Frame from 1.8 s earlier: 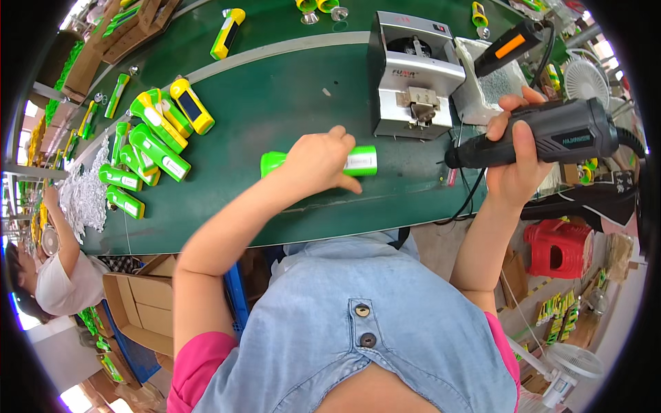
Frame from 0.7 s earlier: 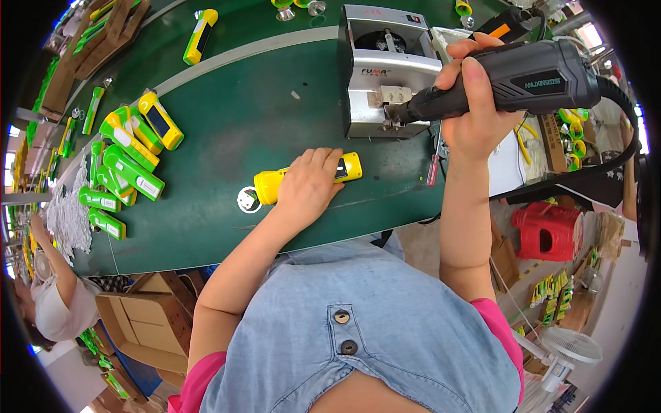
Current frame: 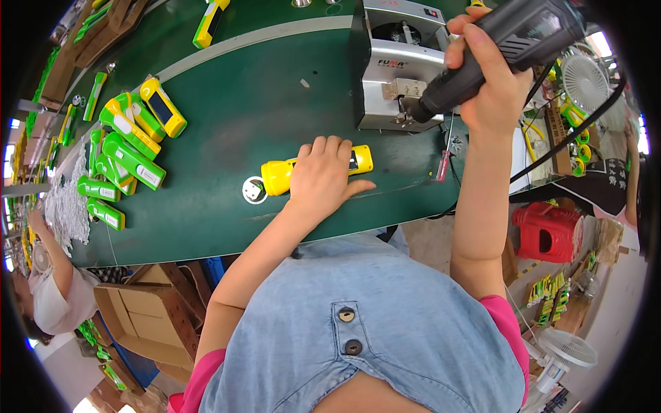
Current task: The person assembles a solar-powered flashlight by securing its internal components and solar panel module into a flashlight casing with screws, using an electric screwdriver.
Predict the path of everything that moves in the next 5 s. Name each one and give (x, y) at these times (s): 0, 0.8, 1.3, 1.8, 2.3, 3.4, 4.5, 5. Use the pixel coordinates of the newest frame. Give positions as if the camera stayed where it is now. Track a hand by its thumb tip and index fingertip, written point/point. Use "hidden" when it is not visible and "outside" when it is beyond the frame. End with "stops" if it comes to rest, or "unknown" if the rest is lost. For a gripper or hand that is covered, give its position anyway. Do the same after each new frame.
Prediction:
black electric screwdriver: (498, 50) (457, 80) (435, 81) (435, 83) (438, 86) (521, 72) (453, 150) (452, 150)
right hand: (482, 26)/(482, 8) (406, 80)/(411, 52) (445, 120)/(399, 38) (397, 128)/(387, 64) (378, 104)/(381, 76) (501, 50)/(503, 26) (383, 156)/(404, 93) (384, 145)/(400, 116)

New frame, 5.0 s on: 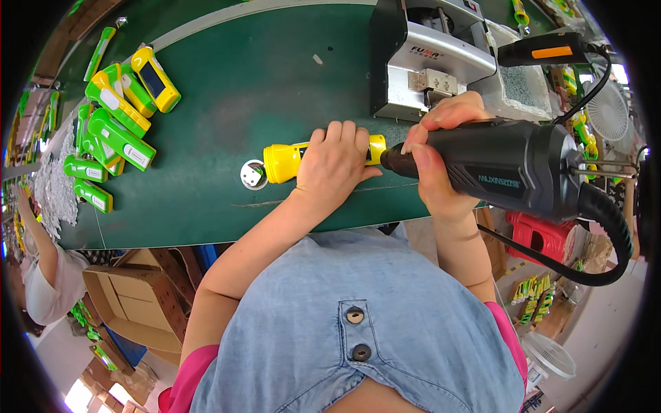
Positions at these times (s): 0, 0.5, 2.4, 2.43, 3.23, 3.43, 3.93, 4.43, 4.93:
black electric screwdriver: (485, 162) (481, 138) (554, 114) (551, 119) (494, 99) (491, 96) (482, 94) (469, 84) (573, 118)
yellow and green solar flashlight: (324, 157) hidden (387, 150) (387, 151) (396, 153) (393, 155) (394, 154) (388, 151) (386, 150)
right hand: (411, 144)/(436, 115) (408, 130)/(432, 92) (537, 88)/(542, 52) (535, 98)/(538, 58) (425, 92)/(444, 33) (419, 136)/(447, 19) (393, 100)/(425, 60) (397, 90)/(432, 53) (551, 82)/(574, 60)

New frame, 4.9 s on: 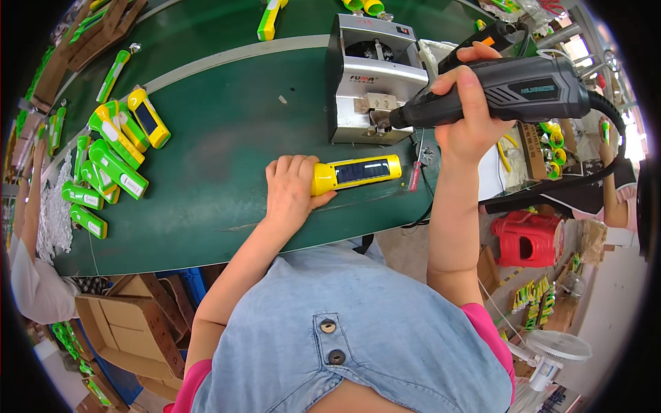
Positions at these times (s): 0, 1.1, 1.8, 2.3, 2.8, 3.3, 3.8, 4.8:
black electric screwdriver: (494, 95) (442, 154) (409, 167) (406, 150) (412, 143) (517, 131) (517, 178) (504, 157)
yellow and green solar flashlight: (349, 173) (354, 174) (354, 175) (350, 176) (349, 176) (349, 159) (235, 168) (222, 12)
left hand: (329, 192)/(320, 161) (333, 193)/(321, 160) (332, 193)/(322, 163) (333, 193)/(322, 161) (334, 193)/(322, 161) (333, 175)/(309, 152) (209, 192)/(202, 168) (226, 19)/(209, 33)
right hand: (464, 72)/(485, 45) (393, 147)/(408, 111) (327, 179)/(347, 123) (329, 164)/(346, 112) (339, 155)/(354, 126) (533, 105)/(555, 64) (494, 164)/(519, 129) (480, 153)/(500, 126)

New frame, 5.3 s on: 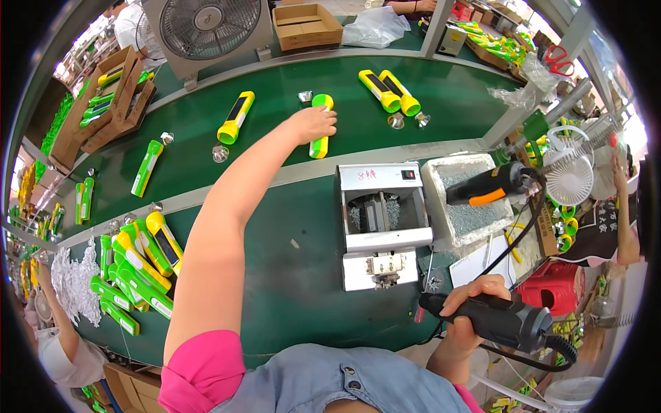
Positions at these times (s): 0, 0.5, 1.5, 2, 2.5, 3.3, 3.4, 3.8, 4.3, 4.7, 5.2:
black electric screwdriver: (491, 318) (488, 348) (486, 268) (462, 245) (442, 295) (458, 341) (458, 343) (453, 347) (455, 346) (450, 317) (439, 305)
yellow and green solar flashlight: (321, 126) (253, 288) (313, 322) stops
left hand: (324, 130)/(333, 129) (270, 291)/(252, 257) (343, 321)/(332, 298) (345, 322)/(334, 301) (356, 324)/(340, 300) (360, 314)/(355, 313) (359, 314)/(355, 313) (360, 314)/(356, 314) (367, 315)/(361, 312) (357, 324)/(344, 300) (358, 328)/(348, 304)
right hand: (461, 324)/(490, 280) (461, 358)/(494, 302) (454, 261)/(477, 223) (426, 245)/(437, 214) (403, 297)/(416, 260) (423, 332)/(446, 293) (427, 336)/(454, 294) (421, 340)/(446, 300) (424, 340)/(448, 302) (404, 309)/(425, 284) (396, 304)/(411, 268)

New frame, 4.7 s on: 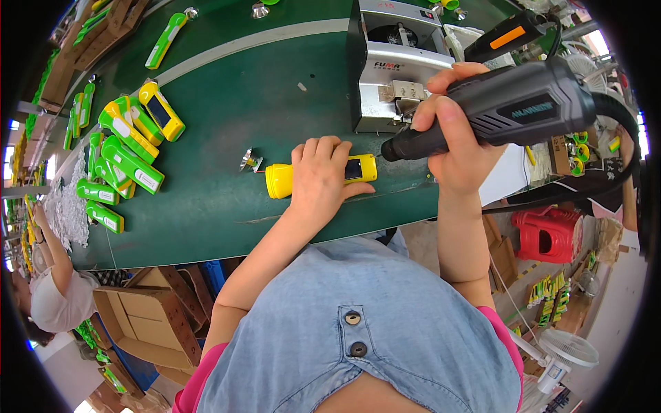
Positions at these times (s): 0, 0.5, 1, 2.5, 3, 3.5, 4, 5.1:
black electric screwdriver: (494, 112) (476, 102) (502, 121) (465, 98) (450, 102) (445, 113) (437, 105) (508, 66)
left hand: (367, 183)/(354, 148) (368, 189)/(358, 153) (369, 170)/(368, 162) (366, 187)/(349, 160) (365, 188)/(351, 160) (364, 189)/(352, 158) (362, 185)/(351, 157) (362, 183)/(350, 157)
right hand: (438, 98)/(458, 66) (425, 98)/(439, 59) (450, 103)/(470, 62) (408, 101)/(426, 60) (383, 115)/(406, 69) (373, 129)/(408, 64) (378, 120)/(398, 78) (468, 59)/(480, 23)

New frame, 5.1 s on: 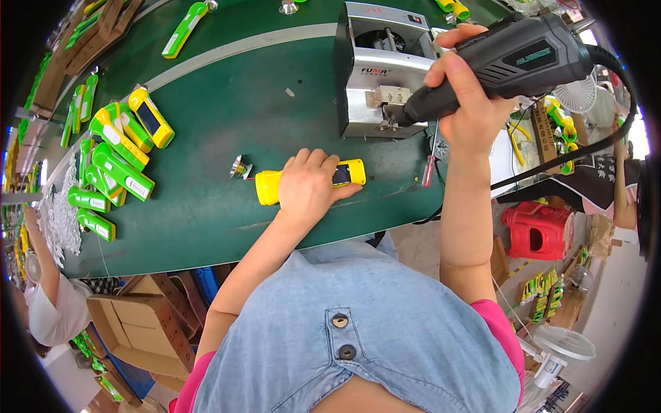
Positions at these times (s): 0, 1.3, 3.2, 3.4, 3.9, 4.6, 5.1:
black electric screwdriver: (496, 70) (443, 164) (498, 76) (497, 73) (465, 94) (440, 93) (430, 96)
yellow and green solar flashlight: (311, 180) (312, 179) (340, 175) (341, 174) (364, 172) stops
left hand: (351, 187)/(339, 162) (351, 186)/(339, 163) (321, 199)/(303, 159) (321, 193)/(304, 159) (347, 187)/(332, 154) (347, 189)/(335, 158) (348, 191)/(335, 160)
right hand: (456, 63)/(468, 28) (373, 168)/(412, 104) (464, 59)/(479, 26) (463, 58)/(478, 26) (420, 92)/(434, 46) (376, 103)/(391, 59) (344, 132)/(382, 42)

